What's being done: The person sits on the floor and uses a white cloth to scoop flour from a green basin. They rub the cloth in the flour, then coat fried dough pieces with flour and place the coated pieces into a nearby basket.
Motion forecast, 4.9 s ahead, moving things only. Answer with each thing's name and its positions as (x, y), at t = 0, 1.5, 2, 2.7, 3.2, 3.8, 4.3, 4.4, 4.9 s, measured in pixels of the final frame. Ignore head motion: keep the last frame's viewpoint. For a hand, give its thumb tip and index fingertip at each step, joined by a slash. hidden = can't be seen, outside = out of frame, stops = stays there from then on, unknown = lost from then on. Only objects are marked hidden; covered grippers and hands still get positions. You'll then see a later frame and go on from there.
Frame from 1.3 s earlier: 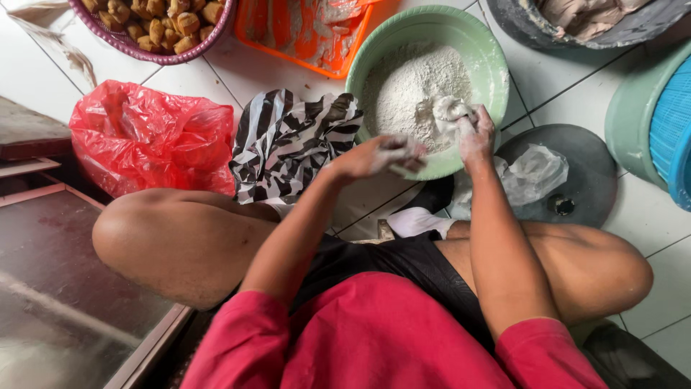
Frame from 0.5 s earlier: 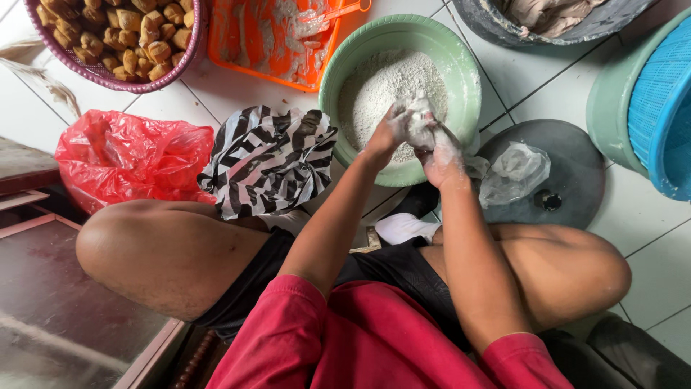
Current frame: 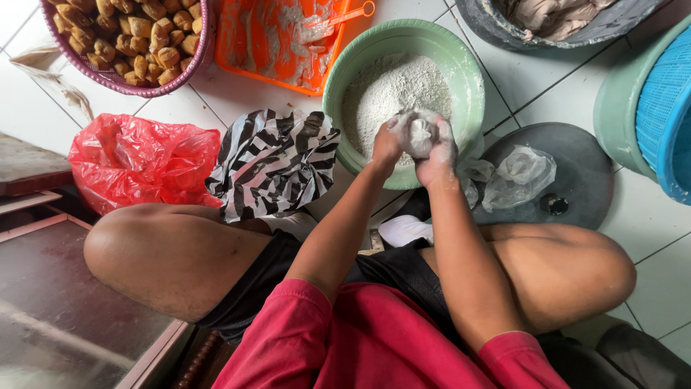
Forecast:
flour-covered white cloth: (421, 133) (408, 138) (394, 141) (393, 148) (390, 157) (397, 159) (395, 164) (394, 162) (396, 158)
fried dough piece: hidden (367, 71) (367, 71) (367, 71) (367, 71) (367, 71) (363, 76) (364, 74) outside
fried dough piece: hidden (359, 93) (359, 93) (359, 93) (359, 93) (359, 93) (305, 67) (291, 61) (205, 21)
left hand: (414, 107)/(420, 112) (405, 143)/(392, 132) (394, 132)/(383, 127) (403, 147)/(387, 143) (398, 156)/(383, 139) (396, 164)/(390, 146) (391, 172)/(390, 150) (390, 171)/(388, 148) (387, 160)/(392, 141)
right hand: (442, 101)/(426, 96) (411, 137)/(423, 104) (407, 134)/(398, 128) (402, 110)/(406, 85) (373, 63)/(379, 61) (366, 48)/(366, 44) (345, 77)/(356, 63) (348, 74)/(358, 62) (219, 0)/outside

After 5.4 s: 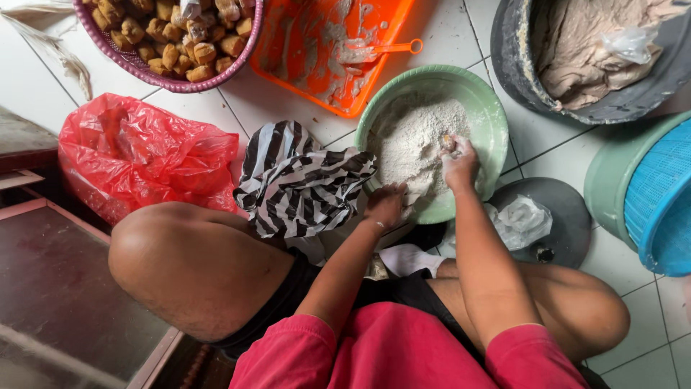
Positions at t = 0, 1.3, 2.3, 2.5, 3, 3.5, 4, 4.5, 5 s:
flour-covered white cloth: (416, 190) hidden (403, 192) (408, 193) (412, 197) (391, 176) (437, 199) (441, 194) (448, 191)
fried dough piece: (448, 142) outside hidden hidden hidden hidden hidden hidden hidden
left hand: (405, 199)/(408, 183) (411, 192)/(410, 178) (404, 195)/(398, 186) (406, 202)/(401, 189) (399, 202)/(404, 191) (409, 189)/(409, 180) (436, 189)/(437, 190) (430, 181)/(436, 174) (432, 174)/(439, 169)
right hand: (443, 140)/(454, 124) (266, 18)/(271, 8) (502, 131)/(501, 110) (485, 129)/(490, 123) (546, 125)/(558, 119) (332, 112)/(336, 76) (457, 195)/(451, 187) (459, 188)/(455, 164) (482, 185)/(459, 165)

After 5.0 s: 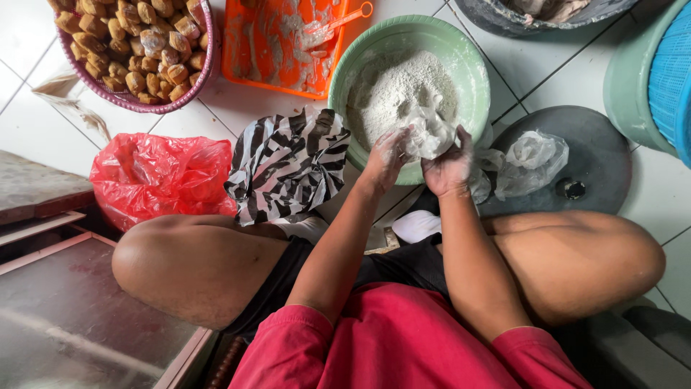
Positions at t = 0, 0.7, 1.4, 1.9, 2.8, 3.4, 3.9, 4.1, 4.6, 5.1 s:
flour-covered white cloth: (428, 135) (358, 177) (381, 168) (424, 140) (431, 131) (420, 128) (439, 141) (428, 134) (420, 133) (414, 132)
green basin of flour: (409, 99) (380, 129) (394, 120) (413, 103) stops
left hand: (408, 123)/(417, 117) (365, 170)/(362, 162) (387, 154)/(384, 148) (412, 118)/(425, 115) (410, 114)/(421, 110) (415, 128)/(414, 121) (437, 160)/(426, 137) (424, 135)/(409, 124) (400, 138)/(394, 109) (398, 139)/(390, 114)
right hand: (456, 117)/(431, 105) (432, 164)/(468, 134) (458, 125)/(469, 127) (428, 118)/(416, 114) (449, 117)/(453, 102) (427, 126)/(440, 106) (449, 121)/(458, 111) (433, 127)/(445, 112) (437, 129)/(444, 114) (417, 131)/(425, 121)

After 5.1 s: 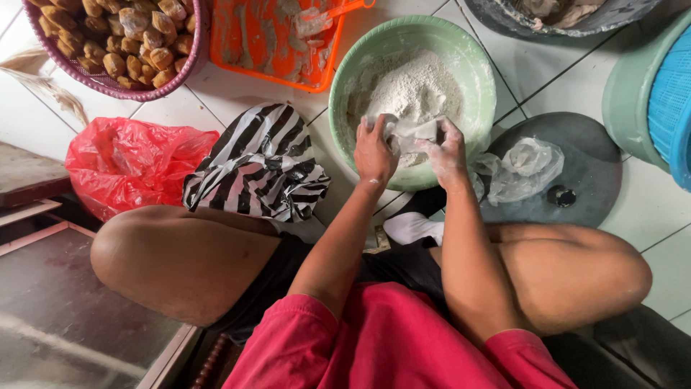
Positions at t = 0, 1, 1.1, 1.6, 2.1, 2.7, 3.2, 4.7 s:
flour-covered white cloth: (411, 135) (407, 147) (410, 154) (414, 150) (420, 141) (405, 152) (407, 148) (394, 147)
left hand: (394, 140)/(388, 114) (406, 138)/(403, 134) (408, 138)/(412, 136) (419, 142)/(418, 140) (398, 141)/(392, 108) (398, 139)/(393, 121) (411, 152)/(394, 124) (383, 152)/(380, 129)
right hand: (414, 135)/(423, 125) (425, 133)/(419, 130) (419, 135)/(416, 129) (425, 138)/(429, 125) (443, 133)/(446, 126) (407, 144)/(411, 139) (412, 130)/(415, 117) (344, 8)/outside

